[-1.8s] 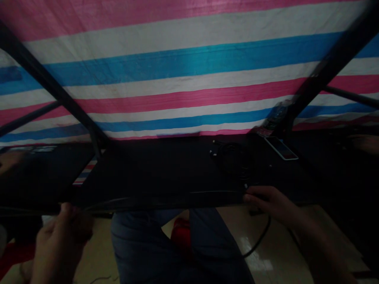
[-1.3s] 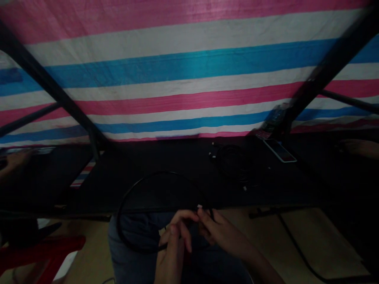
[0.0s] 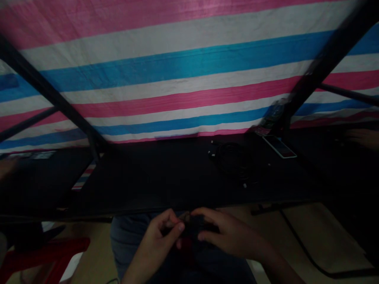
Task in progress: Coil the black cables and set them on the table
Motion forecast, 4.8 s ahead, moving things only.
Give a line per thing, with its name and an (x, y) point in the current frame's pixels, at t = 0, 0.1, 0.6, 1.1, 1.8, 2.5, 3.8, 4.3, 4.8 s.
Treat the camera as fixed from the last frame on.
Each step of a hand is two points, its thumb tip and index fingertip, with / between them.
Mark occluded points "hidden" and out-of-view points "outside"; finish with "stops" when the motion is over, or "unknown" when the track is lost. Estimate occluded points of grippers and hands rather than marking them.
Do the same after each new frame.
black cable: (191, 227) (188, 226) (189, 231) (177, 216) (171, 220) (154, 209) (184, 212) (184, 207) (191, 221)
left hand: (186, 222)/(178, 233) (174, 218)/(166, 229) (185, 232)/(183, 240) (144, 209)/(147, 238) (141, 211)/(135, 234) (107, 209)/(112, 239) (146, 202)/(147, 233) (156, 205)/(168, 223) (180, 224)/(182, 218)
right hand: (201, 241)/(190, 221) (203, 224)/(196, 225) (194, 230)/(193, 240) (199, 206)/(197, 215) (196, 222)/(192, 225) (192, 259)/(183, 241) (179, 257)/(169, 244) (201, 205)/(193, 214) (197, 210)/(196, 212)

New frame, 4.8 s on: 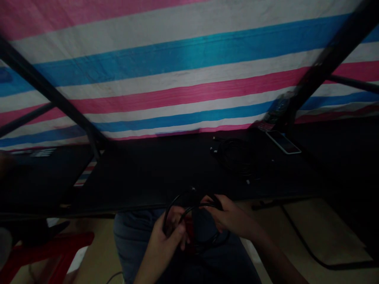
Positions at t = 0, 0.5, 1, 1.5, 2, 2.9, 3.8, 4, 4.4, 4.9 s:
black cable: (194, 218) (195, 223) (193, 228) (193, 229) (193, 224) (183, 221) (155, 206) (159, 207) (168, 200) (177, 204)
left hand: (183, 221)/(185, 215) (180, 208)/(184, 215) (192, 220)/(192, 227) (169, 226)/(179, 223) (174, 212)/(176, 222) (157, 209)/(159, 222) (115, 205)/(127, 221) (122, 205)/(134, 222) (140, 206)/(150, 227) (150, 200)/(161, 208)
right hand: (199, 207)/(199, 209) (197, 224)/(191, 225) (197, 234)/(191, 232) (197, 223)/(194, 229) (197, 223)/(197, 227) (195, 215)/(197, 223) (192, 238)/(184, 224) unknown

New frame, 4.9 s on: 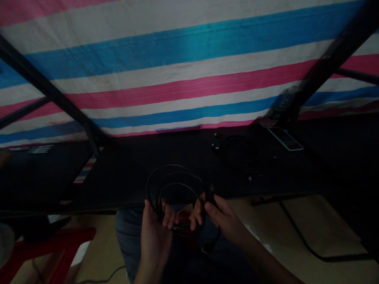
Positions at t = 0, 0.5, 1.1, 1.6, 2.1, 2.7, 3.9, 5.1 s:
black cable: (179, 201) (190, 222) (194, 234) (191, 229) (189, 224) (187, 208) (219, 152) (219, 156)
pile of coiled black cables: (239, 154) (239, 154) (239, 154) (239, 154) (239, 154) (239, 154) (239, 154) (227, 158)
left hand: (151, 197)/(163, 205) (165, 198)/(175, 204) (193, 219)/(193, 225) (177, 222)/(177, 229) (162, 205)/(172, 212) (162, 189)/(164, 205) (166, 153)/(177, 164) (193, 138)/(193, 147)
right hand: (205, 203)/(198, 213) (199, 217)/(199, 223) (195, 250)/(193, 245) (195, 231)/(195, 230) (196, 208)/(200, 216) (196, 187)/(196, 196) (227, 149)/(225, 147) (213, 161)/(212, 155)

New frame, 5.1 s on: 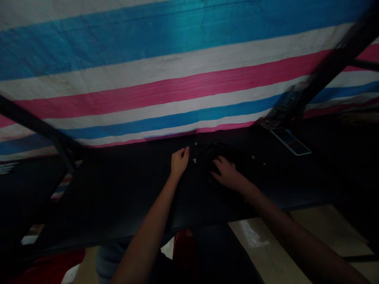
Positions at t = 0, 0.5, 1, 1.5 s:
black cable: (219, 164) (190, 175) stops
pile of coiled black cables: (228, 167) (198, 179) (194, 179) (194, 179)
left hand: (188, 147)/(189, 157) (157, 135)/(162, 141) (175, 137)/(177, 142) (183, 141)/(183, 145)
right hand: (214, 172)/(211, 164) (180, 192)/(176, 184) (205, 132)/(204, 135) (191, 138)/(186, 141)

